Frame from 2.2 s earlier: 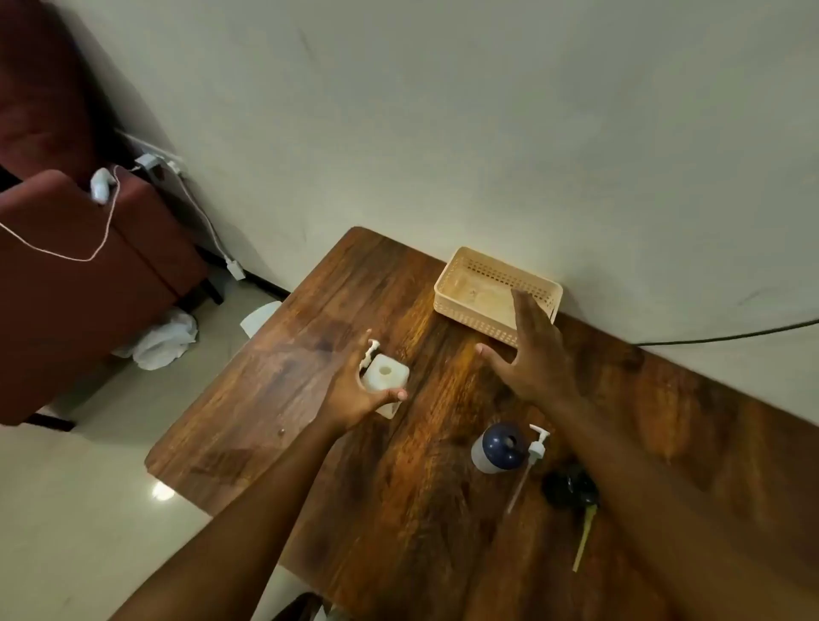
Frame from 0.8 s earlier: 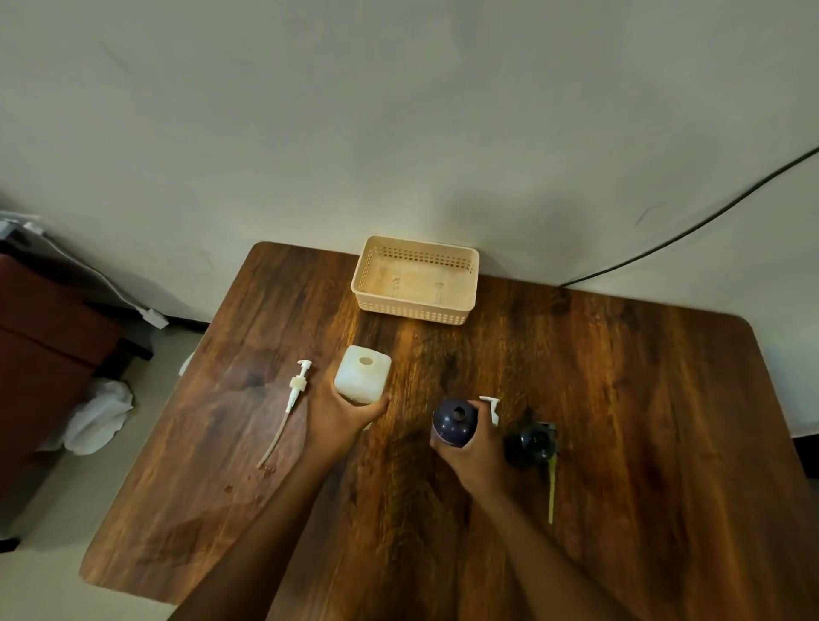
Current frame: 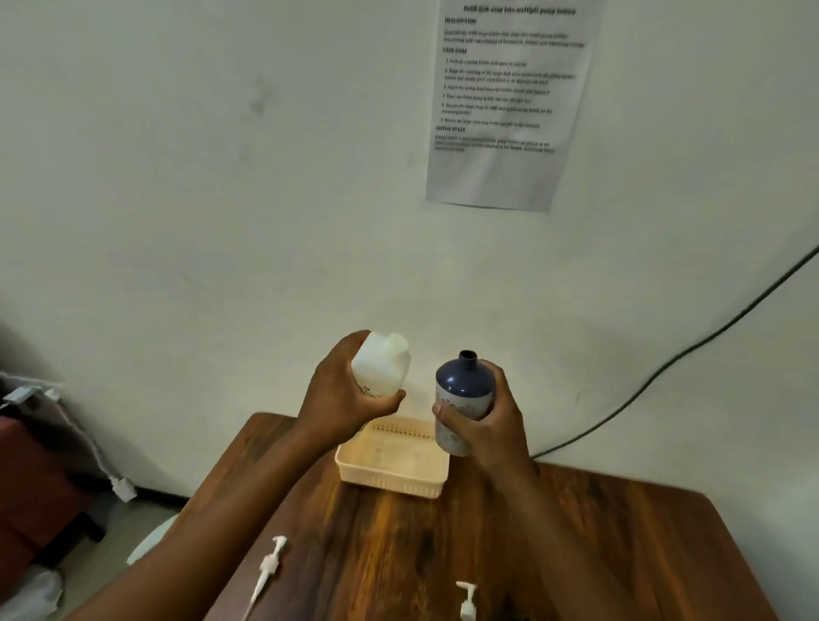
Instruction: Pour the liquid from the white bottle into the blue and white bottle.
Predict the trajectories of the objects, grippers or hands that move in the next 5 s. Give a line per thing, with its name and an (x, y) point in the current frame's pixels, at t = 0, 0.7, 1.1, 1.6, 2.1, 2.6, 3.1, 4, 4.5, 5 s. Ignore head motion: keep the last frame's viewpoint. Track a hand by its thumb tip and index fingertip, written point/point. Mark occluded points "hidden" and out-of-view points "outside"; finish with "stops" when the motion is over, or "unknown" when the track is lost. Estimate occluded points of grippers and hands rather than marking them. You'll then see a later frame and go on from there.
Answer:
white square bottle: (379, 366) (420, 280) (431, 275) (435, 274) (437, 266) (439, 261) (442, 257) (442, 251) (445, 247) (446, 245)
blue and white bottle: (462, 402) (495, 336) (505, 328) (508, 331) (509, 330) (513, 327) (515, 326) (513, 325) (520, 323) (523, 323)
left hand: (406, 395)/(376, 336) (434, 321)/(426, 243) (440, 317)/(442, 239) (440, 316)/(449, 238) (434, 307)/(455, 234) (438, 304)/(458, 232) (439, 298)/(463, 226) (437, 295)/(465, 222) (438, 292)/(469, 215) (439, 291)/(472, 214)
right hand: (433, 407)/(469, 363) (457, 338)/(497, 292) (464, 331)/(505, 283) (464, 332)/(507, 284) (467, 331)/(511, 285) (473, 329)/(515, 282) (473, 329)/(517, 281) (470, 326)/(517, 281) (475, 322)/(520, 277) (478, 321)/(521, 280)

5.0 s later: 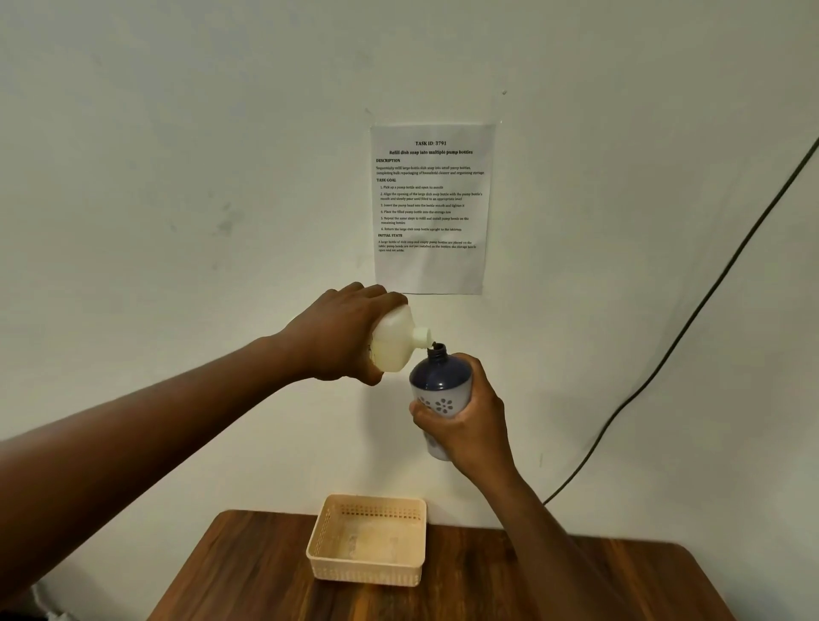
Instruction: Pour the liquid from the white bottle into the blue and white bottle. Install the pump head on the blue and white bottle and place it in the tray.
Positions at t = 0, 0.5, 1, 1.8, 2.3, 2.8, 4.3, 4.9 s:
white square bottle: (381, 337) (383, 338) (382, 338) (383, 334) (381, 335) (379, 337) outside outside
blue and white bottle: (442, 399) (443, 402) (440, 402) (440, 400) (438, 402) (435, 398) (347, 505) (351, 513)
left hand: (380, 375)/(403, 308) (382, 376)/(404, 308) (382, 375)/(405, 304) (381, 371)/(407, 302) (379, 371)/(405, 303) (381, 377)/(399, 309) outside/(259, 617) outside
right hand: (413, 399)/(445, 360) (413, 402)/(448, 363) (411, 401)/(449, 361) (412, 400)/(447, 361) (410, 400)/(446, 362) (405, 396)/(444, 356) (314, 521)/(356, 465) (319, 529)/(361, 473)

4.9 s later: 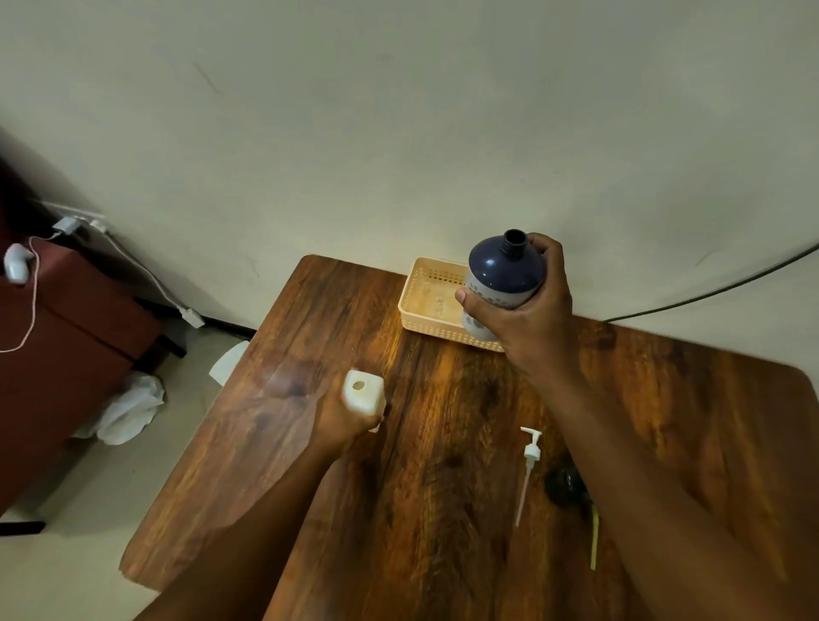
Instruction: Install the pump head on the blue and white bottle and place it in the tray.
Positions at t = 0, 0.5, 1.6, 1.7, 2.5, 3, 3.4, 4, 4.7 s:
blue and white bottle: (500, 286) (600, 298) (704, 358) (695, 346) (638, 86) (634, 43) (649, 41) (673, 49) (680, 63)
white pump head with clear tube: (531, 453) (531, 453) (535, 425) (528, 406) outside hidden hidden outside outside
left hand: (382, 419)/(362, 384) (434, 370)/(395, 314) (533, 435)/(535, 428) (526, 410)/(526, 401) outside unknown
right hand: (458, 296)/(517, 237) (553, 301)/(625, 248) (658, 361)/(728, 319) (647, 347)/(719, 303) (578, 79)/outside (564, 24)/outside (589, 5)/outside (605, 3)/outside (615, 14)/outside

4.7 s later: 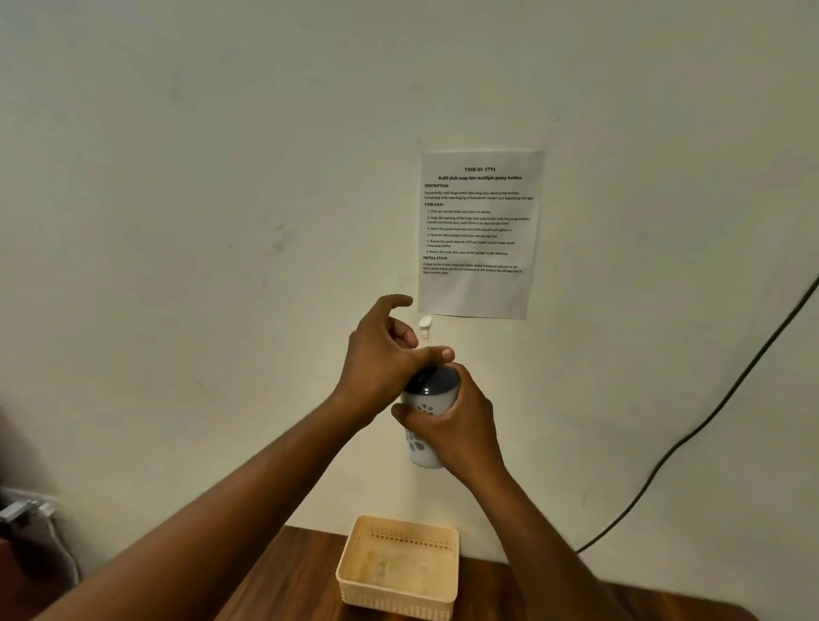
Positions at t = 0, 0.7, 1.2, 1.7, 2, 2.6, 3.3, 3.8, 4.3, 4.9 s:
blue and white bottle: (430, 412) (436, 420) (440, 417) (436, 432) (426, 430) (385, 462) (371, 512) (368, 535) (370, 532) (370, 539)
white pump head with clear tube: (425, 337) (440, 355) (438, 345) (435, 356) (425, 372) (382, 421) (370, 492) (367, 517) stops
left hand: (450, 350)/(412, 298) (443, 360)/(452, 355) (456, 349)/(452, 358) (446, 359)/(450, 357) (391, 383)/(382, 350) (346, 440)/(327, 400) (332, 503)/(316, 466) (328, 528)/(315, 496) (327, 521)/(313, 488) (395, 570)/(377, 517)
right hand: (392, 399)/(432, 363) (403, 405)/(444, 371) (401, 396)/(443, 363) (403, 418)/(439, 381) (394, 423)/(426, 383) (359, 462)/(384, 424) (350, 525)/(371, 487) (350, 544)/(373, 508) (350, 539)/(385, 504) (412, 578)/(446, 527)

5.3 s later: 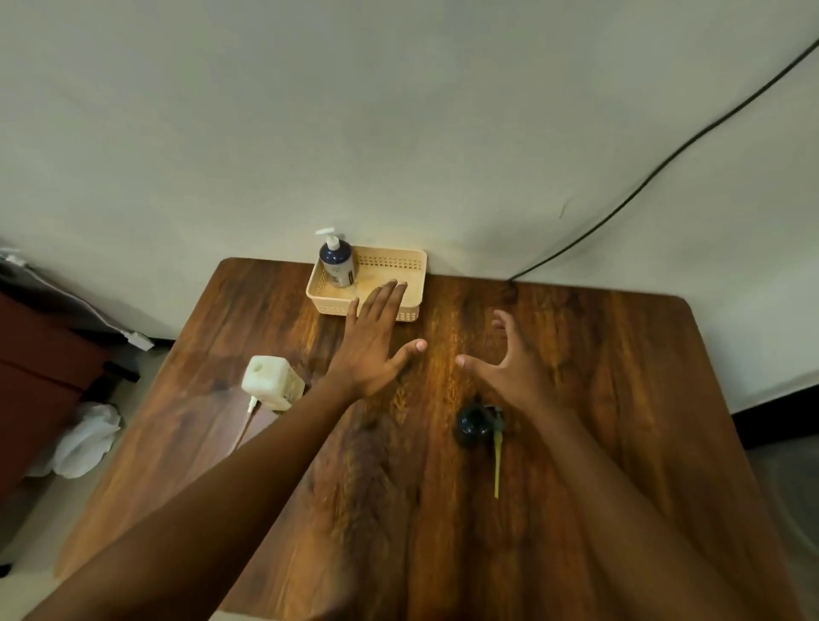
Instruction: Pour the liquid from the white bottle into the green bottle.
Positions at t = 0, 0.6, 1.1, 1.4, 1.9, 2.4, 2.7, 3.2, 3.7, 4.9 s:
white square bottle: (274, 383) (274, 383) (274, 383) (274, 383) (274, 383) (280, 354) (289, 287) (304, 159) (321, 82) (308, 26)
dark green bottle: (472, 425) (471, 423) (424, 383) (381, 355) (365, 346) (370, 331) (378, 301) (413, 213) (450, 120) (451, 95)
left hand: (422, 334)/(401, 283) (415, 368)/(393, 318) (297, 348)/(259, 302) (249, 372)/(212, 339) (270, 406)/(277, 364) (281, 364)/(278, 333) (296, 305)/(290, 260) (316, 175)/(323, 109) (343, 103)/(363, 28) (327, 56)/outside
right hand: (455, 357)/(495, 309) (446, 442)/(475, 394) (398, 403)/(418, 368) (354, 375)/(371, 338) (338, 363)/(354, 329) (341, 344)/(359, 311) (345, 314)/(368, 278) (374, 217)/(407, 167) (398, 116)/(444, 38) (390, 93)/outside

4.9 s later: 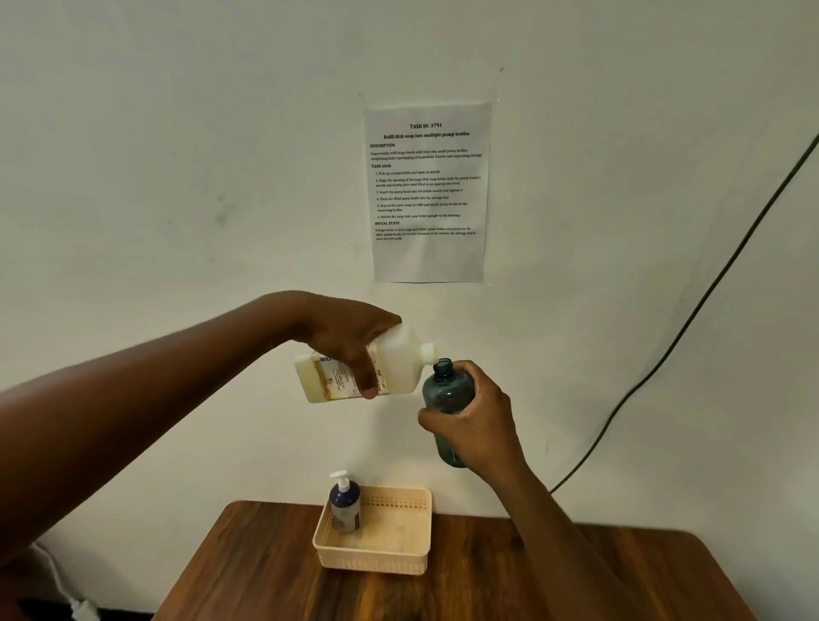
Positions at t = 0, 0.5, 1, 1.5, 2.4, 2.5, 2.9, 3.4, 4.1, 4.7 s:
white square bottle: (362, 369) (360, 357) (360, 351) (359, 346) (361, 343) (363, 343) (361, 342) (358, 342) (359, 340) (362, 336)
left hand: (376, 392)/(391, 353) (367, 385)/(390, 347) (365, 382)/(392, 345) (360, 379)/(390, 342) (364, 375)/(394, 337) stops

